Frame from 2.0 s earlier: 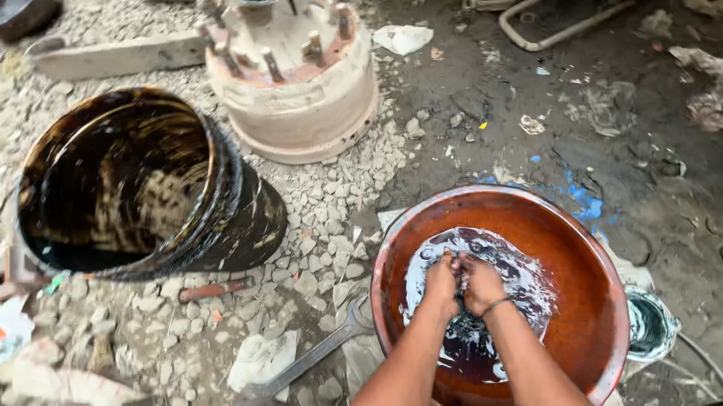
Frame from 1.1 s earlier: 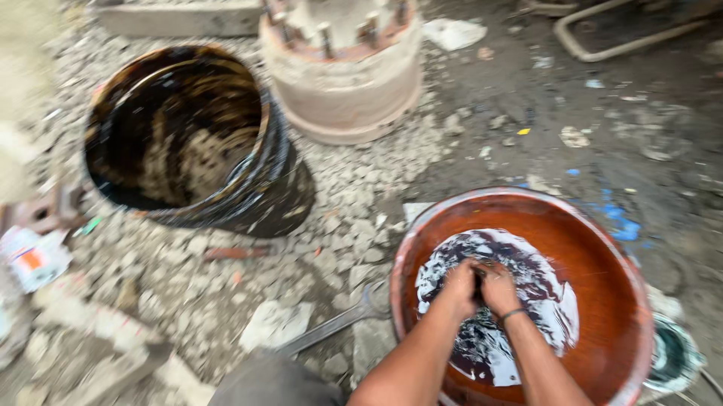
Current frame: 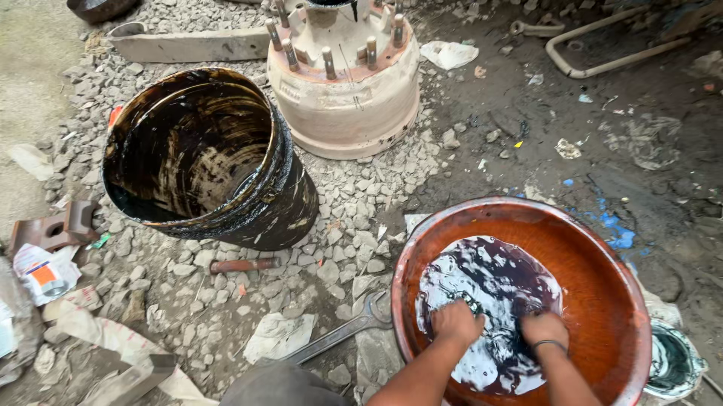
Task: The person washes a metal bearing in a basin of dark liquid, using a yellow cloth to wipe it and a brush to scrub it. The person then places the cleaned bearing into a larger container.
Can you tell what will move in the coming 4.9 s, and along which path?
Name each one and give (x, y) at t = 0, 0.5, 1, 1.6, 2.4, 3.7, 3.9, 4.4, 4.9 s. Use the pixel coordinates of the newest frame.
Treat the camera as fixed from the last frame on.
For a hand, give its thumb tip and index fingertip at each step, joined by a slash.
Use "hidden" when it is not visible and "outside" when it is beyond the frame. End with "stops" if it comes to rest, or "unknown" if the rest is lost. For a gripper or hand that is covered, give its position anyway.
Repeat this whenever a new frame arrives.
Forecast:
yellow striped cloth: hidden hidden hidden (80, 77) (80, 77) (160, 226) (164, 244) (291, 247) (437, 261)
left hand: (482, 320)/(461, 313) (470, 305)/(461, 303) (466, 264)/(445, 262) (431, 211)/(416, 213) (423, 272)/(426, 264) (151, 249)/(146, 245) (140, 248)/(139, 245) (230, 174)/(238, 154) (464, 192)/(474, 169)
right hand: (521, 313)/(535, 319) (519, 306)/(525, 309) (503, 295)/(510, 296) (497, 276)/(491, 276) (502, 279)/(508, 278) (518, 282)/(527, 269) (505, 270)/(509, 251) (508, 258)/(512, 244) (487, 206)/(486, 178)

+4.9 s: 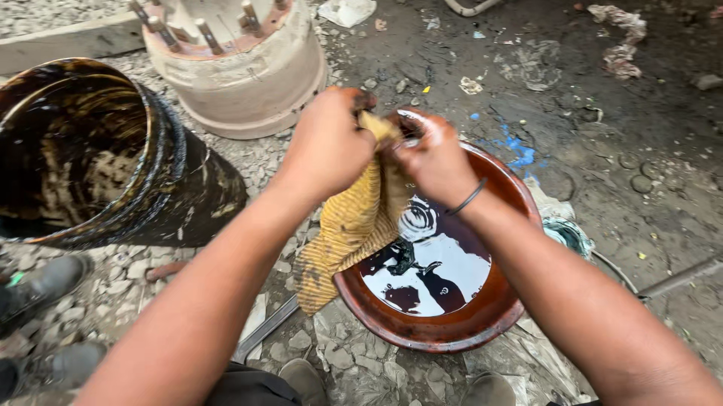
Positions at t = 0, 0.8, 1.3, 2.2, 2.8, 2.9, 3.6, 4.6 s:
yellow striped cloth: (356, 214) (362, 213) (385, 162) (238, 133) (305, 188) (310, 188) (346, 178) (341, 206)
left hand: (360, 133)/(367, 106) (377, 183)/(378, 152) (332, 177)/(339, 135) (104, 20)/(98, 9) (337, 157)/(341, 138) (334, 156)/(333, 144) (342, 178)/(349, 144) (348, 177)/(339, 163)
right hand: (390, 146)/(385, 116) (445, 149)/(431, 136) (503, 58)/(491, 51) (405, 83)/(395, 75) (374, 137)/(373, 127) (396, 136)/(398, 130) (433, 125)/(430, 118) (359, 183)/(358, 175)

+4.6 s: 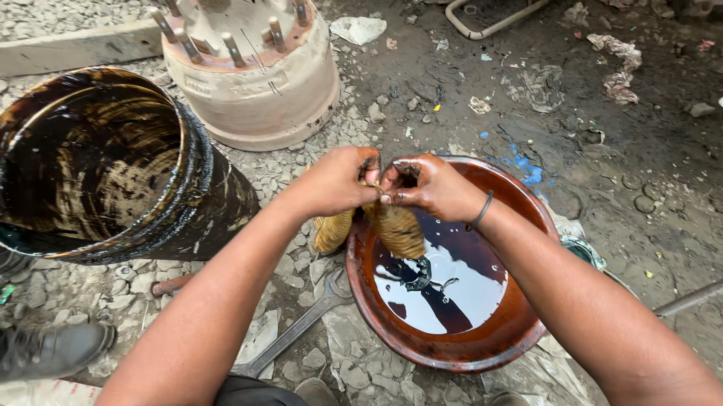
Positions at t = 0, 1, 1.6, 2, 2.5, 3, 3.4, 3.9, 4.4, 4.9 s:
yellow striped cloth: (373, 223) (369, 214) (378, 189) (347, 183) (317, 142) (359, 149) (424, 184) (410, 197) (407, 199) (352, 222)
left hand: (379, 195)/(369, 181) (374, 183)/(370, 191) (368, 152)/(367, 154) (271, 120)/(269, 120) (110, 74)/(107, 74) (66, 58)/(72, 50) (383, 208)/(388, 161) (374, 192)/(375, 192) (401, 212)/(389, 201) (342, 199)/(346, 189)
right hand: (389, 201)/(388, 192) (383, 200)/(388, 202) (389, 157)/(391, 163) (419, 162)/(425, 155) (564, 136)/(576, 136) (707, 67)/(689, 59) outside (530, 176)/(532, 169) (599, 161)/(602, 158) (502, 228)/(486, 206)

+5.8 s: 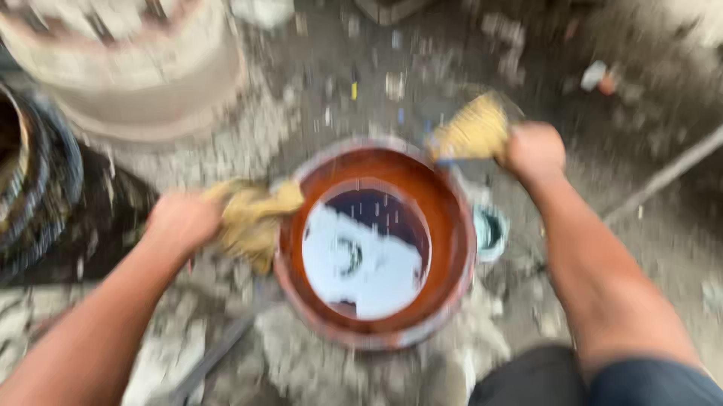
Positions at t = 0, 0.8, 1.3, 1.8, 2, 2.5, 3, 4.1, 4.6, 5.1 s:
yellow striped cloth: (249, 217) (142, 360) (123, 368) stops
small torn piece of yellow cloth: (472, 130) (520, 141) (361, 219) (409, 255) (400, 233) (398, 232) (403, 250) hidden hidden (378, 263)
greasy metal bearing ring: (346, 256) (346, 256) (346, 256) (341, 256) (338, 257) (308, 248) (318, 250) stops
left hand: (246, 216)/(246, 212) outside/(78, 396) (253, 284)/(241, 273) (351, 281)/(341, 280) (347, 280)/(341, 278) (314, 252)/(304, 252) (360, 277)/(359, 278) (356, 245)/(357, 263) (354, 247)/(365, 269) (328, 239)/(342, 255)
right hand: (465, 163)/(477, 160) (525, 121)/(521, 115) (387, 227)/(385, 218) (390, 265)/(391, 262) (390, 251)/(394, 240) (391, 258)/(387, 242) (397, 265)/(395, 255) (357, 244)/(364, 242) (365, 260)/(365, 259) (375, 234)/(371, 244)

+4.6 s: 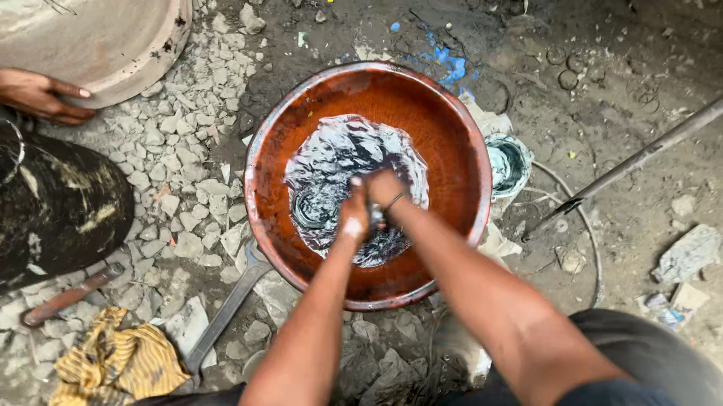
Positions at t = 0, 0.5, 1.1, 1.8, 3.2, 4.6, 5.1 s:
small torn piece of yellow cloth: hidden (383, 204) (370, 207) (393, 190) hidden hidden (379, 226)
metal tapered roller bearing: (374, 212) (361, 209) (348, 216) (344, 220) (377, 195) (342, 206) (343, 201)
left hand: (355, 186)/(370, 208) (324, 179)/(342, 195) (328, 191)/(335, 200) (343, 199)/(351, 207) (357, 177)/(365, 191) (332, 173)/(355, 197) (314, 169)/(339, 181)
right hand: (369, 197)/(369, 195) (379, 170)/(374, 183) (372, 173)/(377, 184) (390, 192)/(390, 181) (354, 168)/(350, 176) (360, 185)/(358, 183) (389, 192)/(389, 194)

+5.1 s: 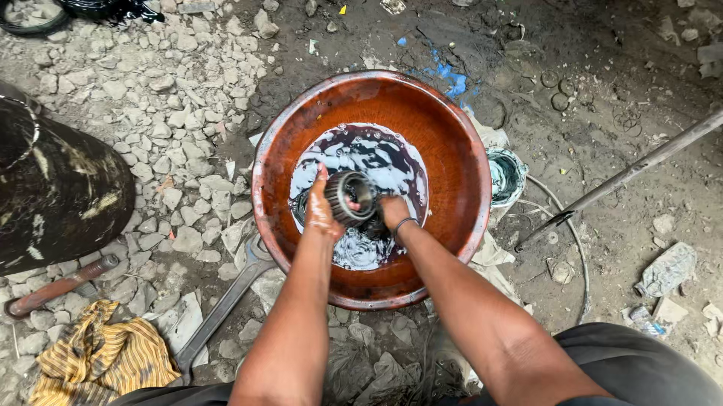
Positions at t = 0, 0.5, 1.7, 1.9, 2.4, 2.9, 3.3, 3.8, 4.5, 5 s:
small torn piece of yellow cloth: (377, 223) (388, 203) hidden hidden hidden (364, 233) (356, 235) (345, 238) (344, 239) hidden
metal tapered roller bearing: (351, 197) (347, 225) (341, 219) (344, 219) (346, 220) (344, 210) stops
left hand: (321, 164)/(344, 178) (349, 199)/(350, 207) (341, 193)/(337, 203) (340, 191)/(340, 200) (343, 192)/(343, 200) (338, 188)/(341, 195) (336, 191)/(336, 194) (331, 188)/(333, 192) (327, 191)/(331, 196) (335, 192)/(330, 199)
right hand: (389, 190)/(389, 193) (393, 200)/(393, 197) (354, 200)/(352, 195) (357, 202)/(347, 195) (363, 204)/(362, 203) (361, 218)/(361, 216) (362, 209)/(363, 205) (339, 221)/(350, 225) (338, 220)/(343, 218) (360, 198)/(357, 192)

